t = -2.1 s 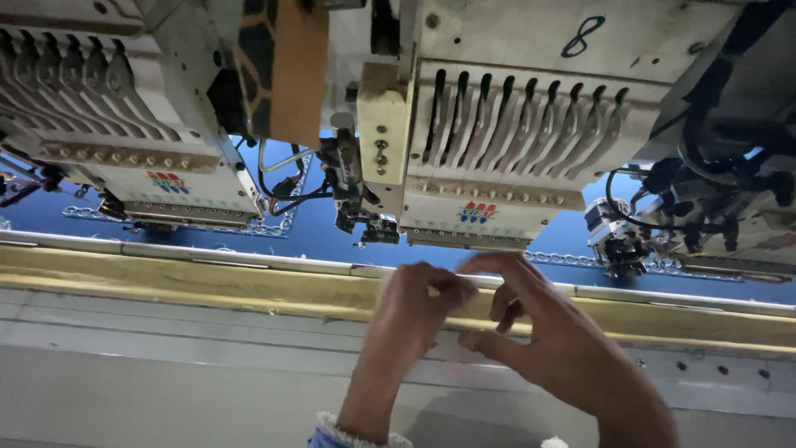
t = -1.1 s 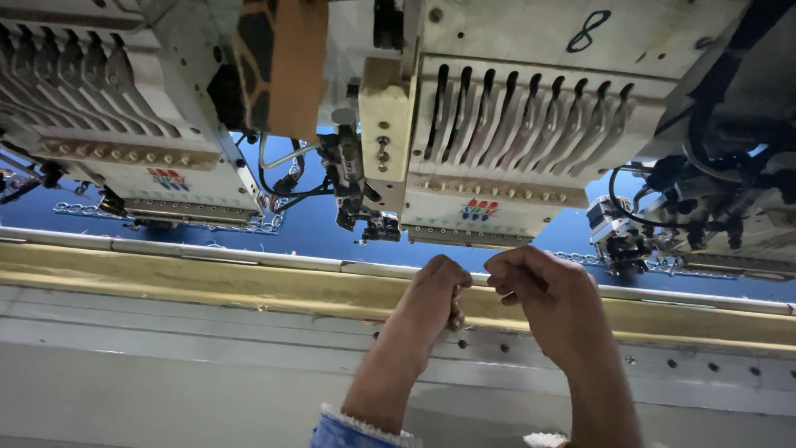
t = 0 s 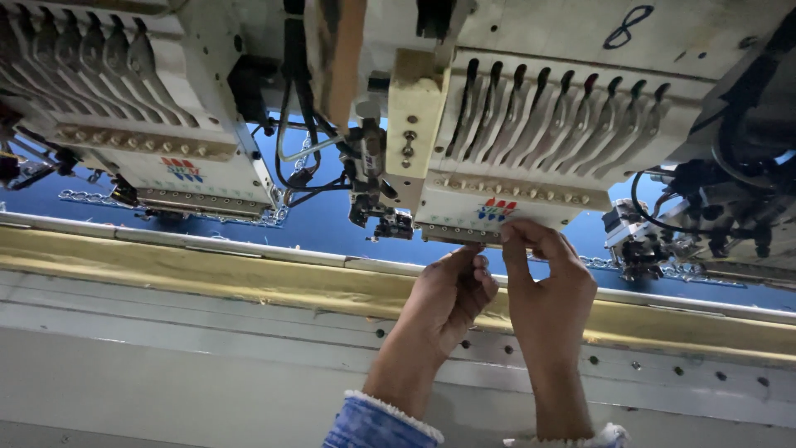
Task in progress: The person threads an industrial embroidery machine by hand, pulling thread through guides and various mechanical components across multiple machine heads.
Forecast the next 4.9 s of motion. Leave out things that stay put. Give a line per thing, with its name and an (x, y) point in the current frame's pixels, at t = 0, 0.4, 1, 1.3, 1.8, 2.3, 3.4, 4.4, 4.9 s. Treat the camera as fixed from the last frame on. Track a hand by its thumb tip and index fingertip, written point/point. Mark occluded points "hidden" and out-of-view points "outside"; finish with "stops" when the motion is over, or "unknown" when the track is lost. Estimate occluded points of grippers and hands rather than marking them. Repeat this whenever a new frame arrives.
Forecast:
thin pink thread: (495, 241) (491, 240) (489, 241) (490, 241) (487, 243) (482, 245) (472, 277) (480, 289) (452, 321)
left hand: (474, 251)/(482, 250) (476, 251)/(480, 251) (474, 247)/(478, 246) (475, 246)/(482, 245) (476, 245)/(483, 248) (476, 248)/(474, 256) (471, 288)/(468, 290) (461, 318)/(474, 334) (427, 312)/(438, 323)
right hand: (513, 232)/(511, 226) (506, 232)/(505, 225) (504, 239)/(502, 228) (507, 238)/(505, 228) (496, 241)/(494, 233) (491, 236)/(490, 230) (481, 274)/(476, 270) (499, 285)/(488, 285) (478, 333)/(466, 332)

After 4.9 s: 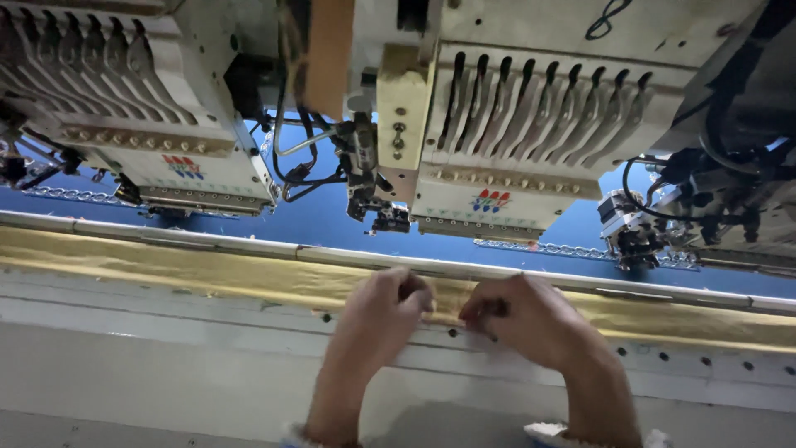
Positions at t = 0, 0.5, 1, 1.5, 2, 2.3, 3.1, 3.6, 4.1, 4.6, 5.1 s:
thin pink thread: (448, 312) (452, 328) (441, 302) (455, 296) (465, 305) (453, 312) (470, 277) (453, 269) (456, 282) (459, 320) (451, 299)
left hand: (423, 303)/(434, 314) (452, 290)/(453, 300) (425, 296)/(420, 302) (434, 335)/(458, 326) (442, 336)/(461, 333) (453, 289)/(455, 307) (446, 301)/(460, 296) (424, 294)/(428, 288) (444, 306)/(455, 303) (462, 296)/(477, 306) (445, 281)/(456, 281)
right hand: (474, 324)/(463, 323) (470, 357)/(460, 367) (458, 313)/(456, 328) (467, 278)/(461, 283) (470, 289)/(469, 293) (465, 356)/(458, 363) (484, 252)/(482, 247) (488, 242)/(490, 237) (468, 276)/(458, 264) (464, 395)/(449, 403) (442, 344)/(445, 244)

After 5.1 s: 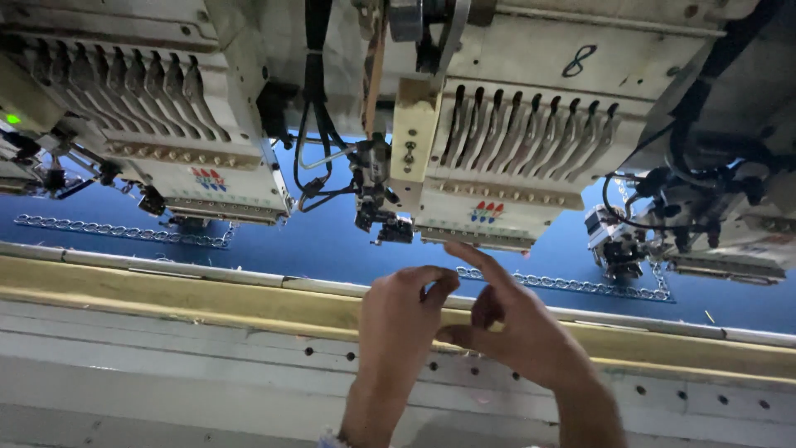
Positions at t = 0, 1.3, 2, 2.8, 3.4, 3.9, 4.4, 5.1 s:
thin pink thread: (455, 299) (460, 289) (459, 275) (465, 291) (464, 290) (463, 287) (460, 276) (464, 278)
left hand: (450, 283)/(460, 283) (458, 283)/(463, 281) (443, 258)/(448, 299) (459, 286)/(468, 284) (457, 281)/(462, 283) (458, 278)/(460, 288) (449, 267)/(453, 268) (458, 269)/(458, 278)
right hand: (447, 340)/(450, 249) (468, 291)/(460, 297) (480, 285)/(468, 290) (475, 291)/(464, 296) (472, 292)/(461, 294) (473, 289)/(459, 295) (483, 287)/(470, 291) (477, 284)/(466, 284)

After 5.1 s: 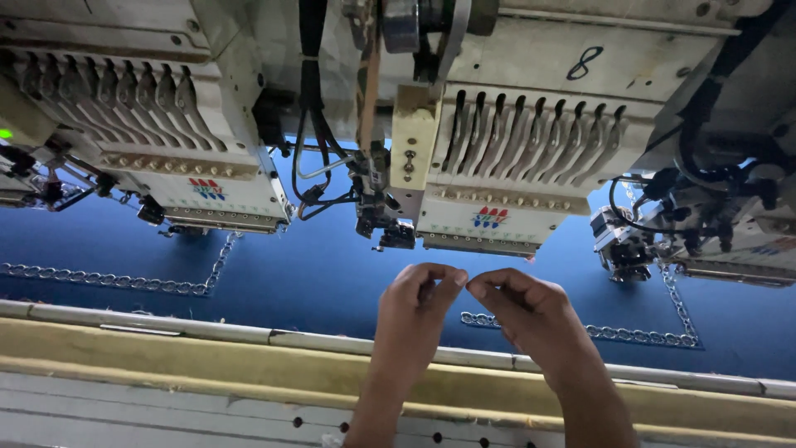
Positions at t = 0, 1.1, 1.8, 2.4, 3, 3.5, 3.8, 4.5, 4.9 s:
thin pink thread: (466, 283) (465, 287) (452, 282) (449, 319) (464, 321) (446, 340) (454, 334) (480, 330) (468, 314)
left hand: (460, 274)/(460, 283) (451, 285)/(458, 293) (427, 266)/(431, 295) (448, 273)/(458, 315) (474, 389)/(499, 416) (447, 299)/(453, 317) (422, 340)/(441, 349) (452, 352)/(473, 358) (457, 308)/(476, 318)
right hand: (480, 289)/(469, 289) (475, 296)/(470, 292) (473, 294)/(469, 295) (457, 354)/(451, 356) (458, 311)/(466, 328) (444, 376)/(454, 379) (477, 326)/(471, 329) (491, 306)/(477, 304) (477, 398)/(462, 413)

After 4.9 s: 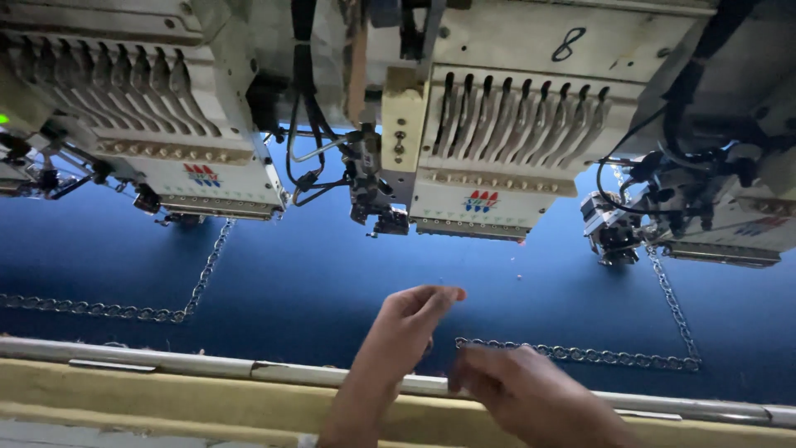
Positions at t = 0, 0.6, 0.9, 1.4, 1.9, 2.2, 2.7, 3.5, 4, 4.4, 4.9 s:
thin pink thread: (460, 296) (460, 300) (479, 302) (483, 311) (478, 313) (475, 312) (460, 303) (454, 328) (465, 305) (464, 315) (470, 313)
left hand: (449, 290)/(468, 300) (455, 301)/(456, 303) (476, 304)/(472, 309) (480, 310)/(478, 316) (478, 311)/(472, 314) (473, 311)/(470, 314) (458, 304)/(459, 303) (443, 328)/(450, 338) (461, 298)/(460, 310) (455, 289)/(450, 318) (466, 293)/(462, 324)
right hand: (468, 376)/(454, 391) (559, 352)/(545, 343) (737, 324)/(729, 311) (717, 262)/(719, 254) (724, 270)/(716, 275) (743, 270)/(736, 275) outside (481, 304)/(442, 350) (481, 309)/(471, 308) stops

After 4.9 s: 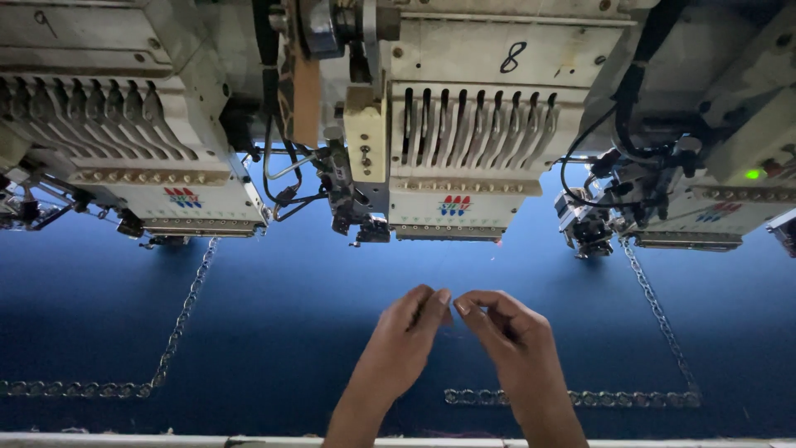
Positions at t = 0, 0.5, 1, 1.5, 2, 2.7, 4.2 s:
thin pink thread: (453, 314) (450, 308) (437, 325) (410, 289) (436, 267) (447, 264) (442, 274)
left hand: (447, 294)/(445, 325) (444, 300)/(448, 312) (431, 305)/(414, 322) (390, 270)/(396, 289) (411, 275)/(420, 259) (430, 277)/(437, 261) (419, 285)/(424, 265)
right hand: (466, 307)/(455, 310) (459, 315)/(448, 314) (445, 325)/(439, 323) (424, 295)/(425, 292) (451, 256)/(452, 258) (457, 252)/(460, 254) (454, 252)/(458, 249)

